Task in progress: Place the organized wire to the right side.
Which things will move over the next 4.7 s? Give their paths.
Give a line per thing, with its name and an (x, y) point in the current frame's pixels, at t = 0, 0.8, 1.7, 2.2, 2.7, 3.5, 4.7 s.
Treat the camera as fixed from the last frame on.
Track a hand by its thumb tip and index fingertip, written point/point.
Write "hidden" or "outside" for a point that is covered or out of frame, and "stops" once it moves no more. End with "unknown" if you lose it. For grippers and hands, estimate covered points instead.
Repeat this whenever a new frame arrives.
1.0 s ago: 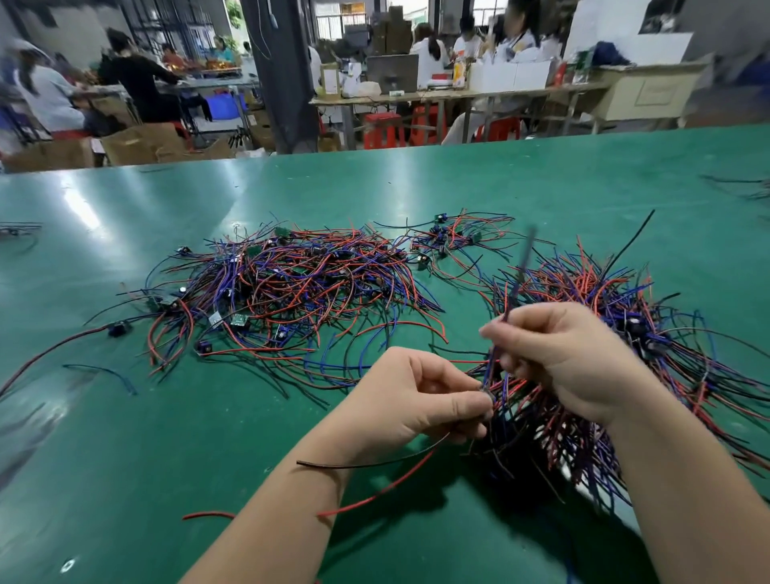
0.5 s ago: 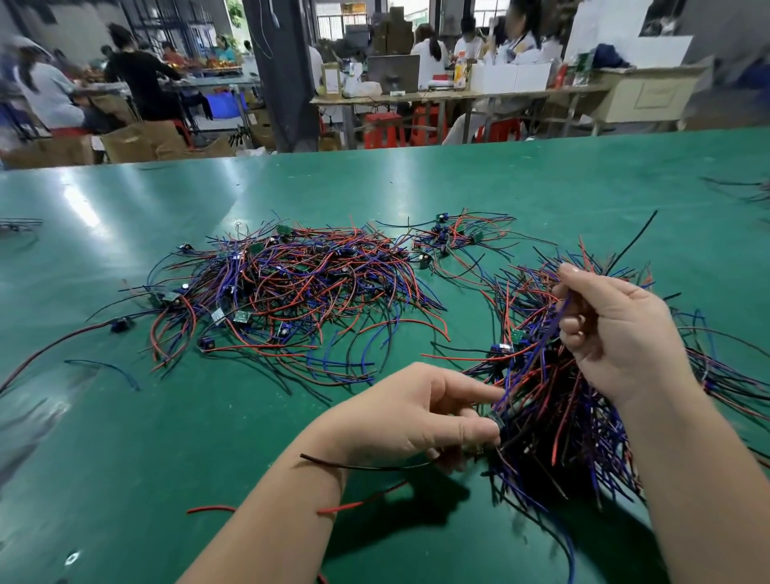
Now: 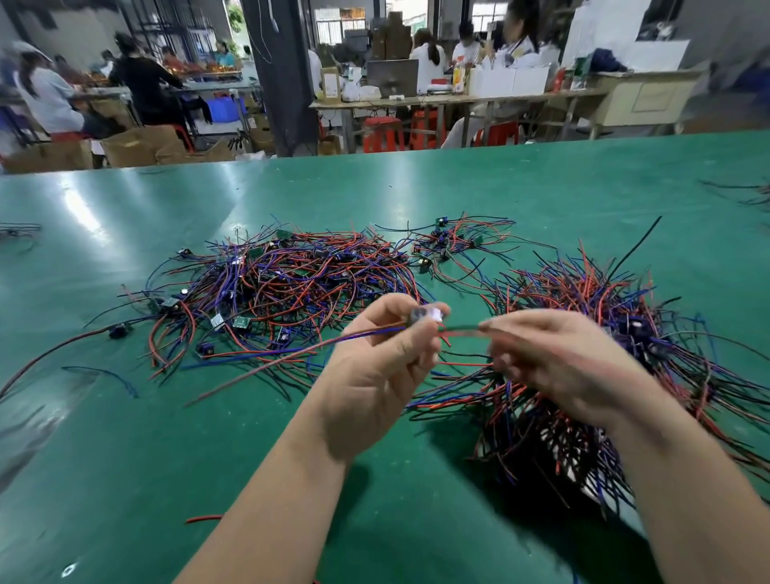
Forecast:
small module with red, black and blue wires: (426, 317) (459, 347) (485, 430) (437, 356) (517, 306) hidden hidden
left hand: (444, 343)/(421, 316) (476, 359)/(465, 346) (496, 450)/(481, 424) (437, 339)/(439, 349) (412, 307)/(443, 338) (366, 302)/(399, 322) (402, 351)/(406, 384)
right hand: (485, 330)/(479, 334) (467, 345)/(462, 342) (594, 257)/(582, 285) (428, 378)/(425, 330) (506, 315)/(505, 294) (476, 343)/(479, 343) (462, 399)/(497, 413)

